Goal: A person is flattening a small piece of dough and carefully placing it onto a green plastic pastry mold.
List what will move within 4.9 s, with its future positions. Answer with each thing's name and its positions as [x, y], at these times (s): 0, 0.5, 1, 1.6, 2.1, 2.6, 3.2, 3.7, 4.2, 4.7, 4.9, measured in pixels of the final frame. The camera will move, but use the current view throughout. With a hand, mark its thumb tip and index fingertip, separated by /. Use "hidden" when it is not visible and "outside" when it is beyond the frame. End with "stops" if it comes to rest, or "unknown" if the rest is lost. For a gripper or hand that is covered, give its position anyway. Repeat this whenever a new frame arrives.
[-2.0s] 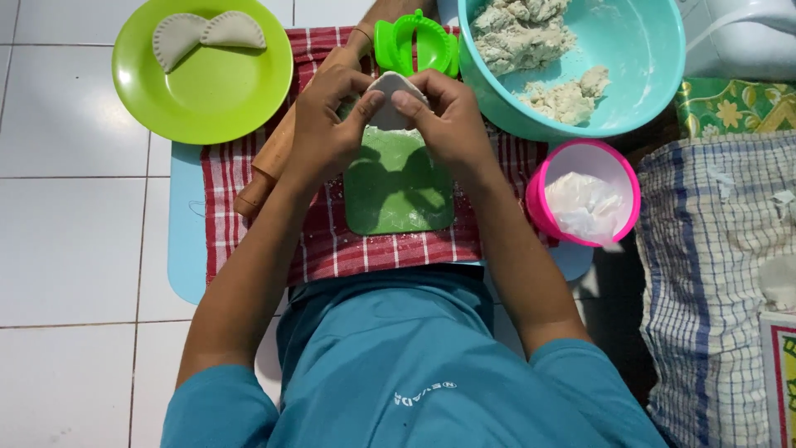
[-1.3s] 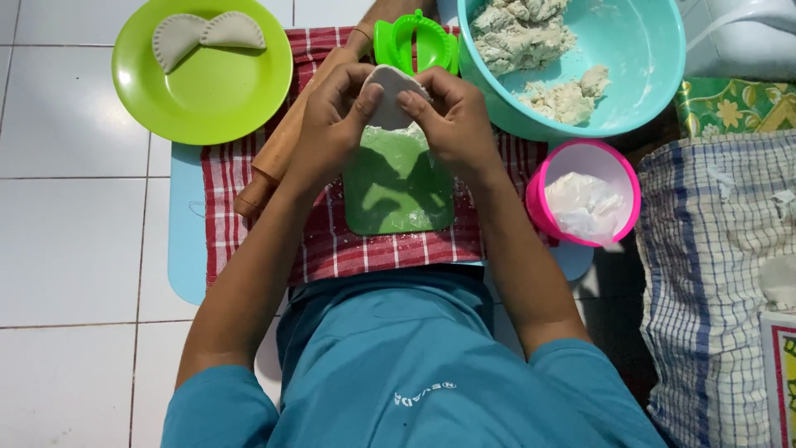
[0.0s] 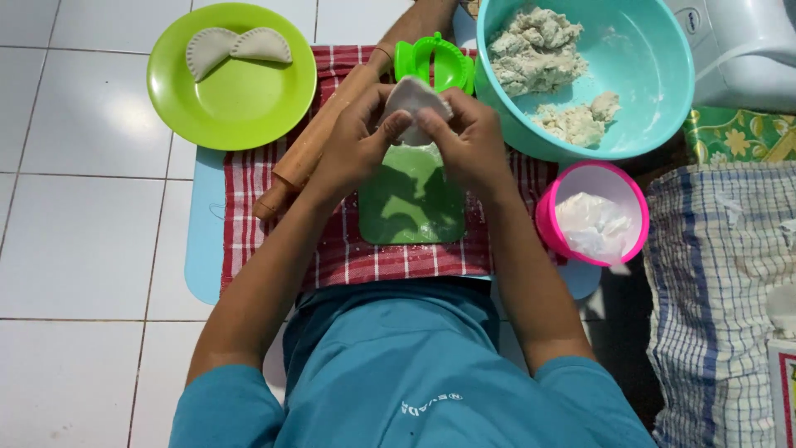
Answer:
small flat piece of dough: [414, 108] [417, 110] [415, 118] [410, 118] [410, 124] [412, 124] [416, 114] [417, 114] [417, 124] [421, 115] [424, 110]
right hand: [420, 114]/[423, 121] [431, 101]/[429, 109] [426, 105]/[424, 110] [410, 119]/[417, 117] [415, 113]/[414, 114] [416, 112]/[413, 114] [422, 110]/[421, 111] [427, 106]/[421, 105] [420, 118]/[418, 117] [435, 106]/[429, 99] [436, 100]/[434, 98]

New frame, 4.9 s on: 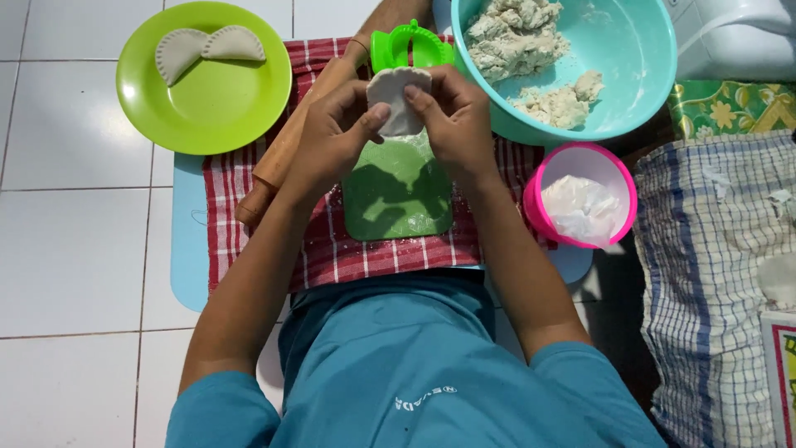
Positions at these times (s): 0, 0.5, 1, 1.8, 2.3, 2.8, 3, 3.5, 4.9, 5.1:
small flat piece of dough: [397, 101] [384, 111] [389, 108] [382, 107] [385, 102] [362, 93] [376, 90] [392, 91] [388, 106] [389, 109]
left hand: [389, 109]/[392, 102] [371, 99]/[376, 91] [365, 88]/[380, 80] [386, 107]/[385, 94] [385, 104]/[383, 90] [362, 91]/[360, 80] [358, 91]/[360, 63] [353, 116]/[349, 45] [390, 115]/[392, 101] [384, 105]/[392, 103]
right hand: [408, 89]/[406, 87] [401, 104]/[388, 86] [396, 109]/[398, 89] [389, 108]/[387, 106] [382, 106]/[390, 101] [377, 113]/[378, 86] [390, 100]/[394, 74] [382, 115]/[403, 79] [391, 103]/[390, 98] [391, 102]/[392, 97]

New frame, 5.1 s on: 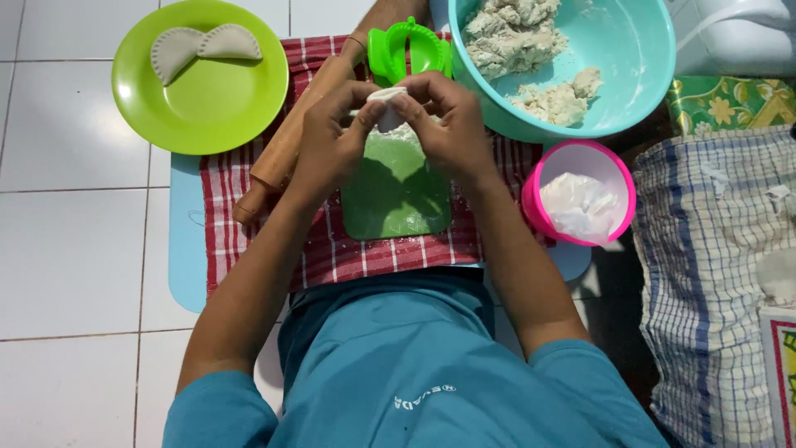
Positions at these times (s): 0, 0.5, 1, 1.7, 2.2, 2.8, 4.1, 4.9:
small flat piece of dough: [388, 107] [387, 96] [392, 91] [377, 102] [372, 104] [383, 103] [385, 113] [386, 123]
left hand: [384, 102]/[391, 100] [387, 107]/[391, 101] [386, 104]/[393, 103] [380, 101]/[379, 105] [384, 107]/[387, 110] [394, 120]/[384, 86] [382, 103]/[380, 92] [385, 107]/[376, 72]
right hand: [391, 100]/[392, 95] [396, 94]/[397, 93] [391, 103]/[397, 108] [381, 119]/[391, 129] [376, 125]/[384, 138] [395, 97]/[393, 99] [386, 107]/[384, 100] [386, 111]/[384, 105]

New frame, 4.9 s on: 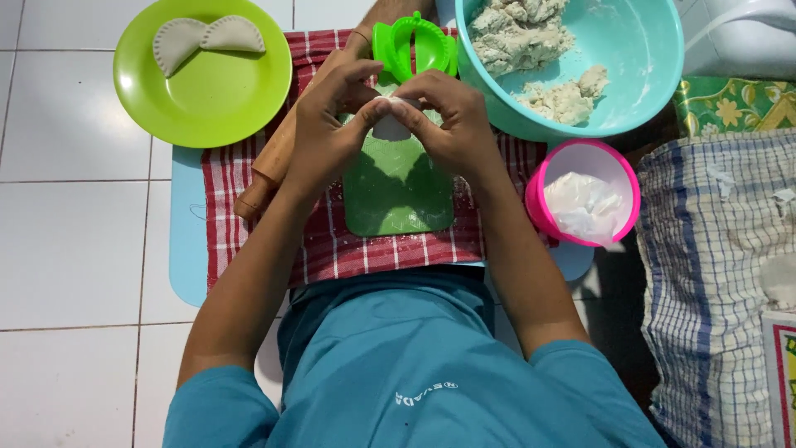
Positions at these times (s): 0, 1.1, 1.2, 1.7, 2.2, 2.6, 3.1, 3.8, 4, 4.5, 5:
small flat piece of dough: [391, 118] [397, 102] [393, 101] [388, 94] [383, 106] [381, 110] [383, 86] [407, 117] [401, 123] [391, 134] [396, 122]
left hand: [389, 101]/[381, 66] [391, 100]/[393, 99] [387, 97]/[386, 99] [381, 94]/[381, 89] [388, 98]/[383, 105] [378, 91]/[375, 96] [379, 91]/[380, 92] [400, 113]/[398, 111] [394, 121]/[396, 110] [399, 124]/[399, 116] [391, 116]/[391, 115]
right hand: [391, 106]/[388, 99] [407, 85]/[406, 87] [401, 89]/[400, 83] [388, 103]/[388, 98] [383, 116]/[386, 119] [374, 127]/[377, 120] [388, 101]/[389, 95] [418, 108]/[412, 107] [407, 117]/[406, 116] [396, 136]/[397, 133] [403, 119]/[402, 125]

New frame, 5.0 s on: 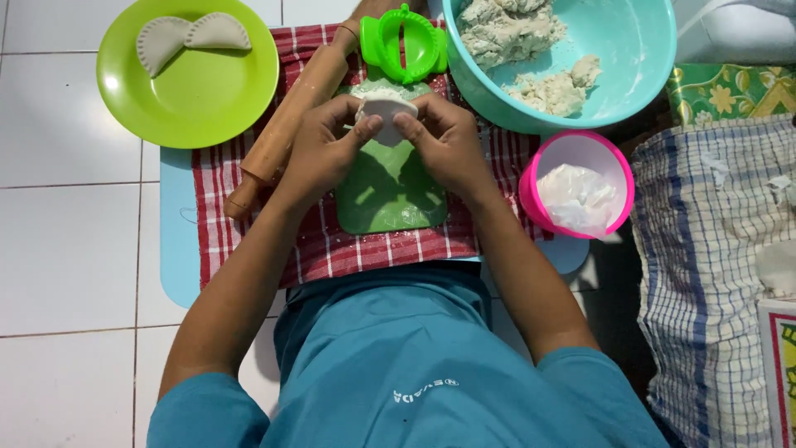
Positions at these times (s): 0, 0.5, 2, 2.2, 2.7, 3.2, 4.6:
small flat piece of dough: [387, 119] [383, 122] [393, 131] [390, 135] [389, 131] [388, 132] [389, 121]
left hand: [381, 113]/[382, 112] [372, 105]/[375, 110] [385, 119]/[387, 111] [384, 119]/[387, 113] [383, 116]/[383, 103] [391, 119]/[379, 91] [385, 124]/[390, 112]
right hand: [394, 116]/[393, 123] [383, 128]/[385, 123] [398, 115]/[394, 114] [387, 124]/[387, 116] [394, 117]/[392, 110] [392, 117]/[392, 113] [392, 130]/[393, 123]

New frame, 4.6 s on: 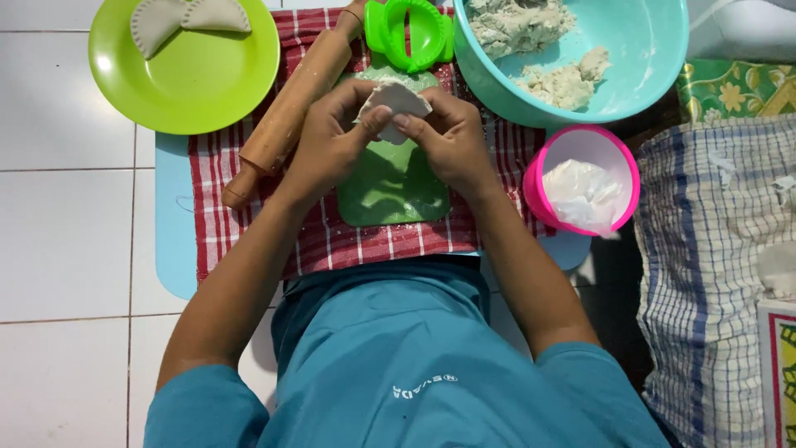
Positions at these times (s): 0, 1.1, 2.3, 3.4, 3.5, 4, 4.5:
small flat piece of dough: [393, 109] [386, 95] [387, 116] [385, 127] [386, 127] [388, 125] [386, 116]
left hand: [390, 112]/[394, 100] [379, 101]/[382, 96] [380, 107]/[379, 103] [387, 111]/[388, 107] [388, 111]/[388, 104] [385, 109]/[387, 109] [371, 97]/[373, 107]
right hand: [396, 120]/[397, 112] [403, 106]/[404, 113] [391, 121]/[391, 107] [391, 119]/[388, 109] [391, 119]/[389, 107] [399, 112]/[397, 111] [406, 105]/[404, 114]

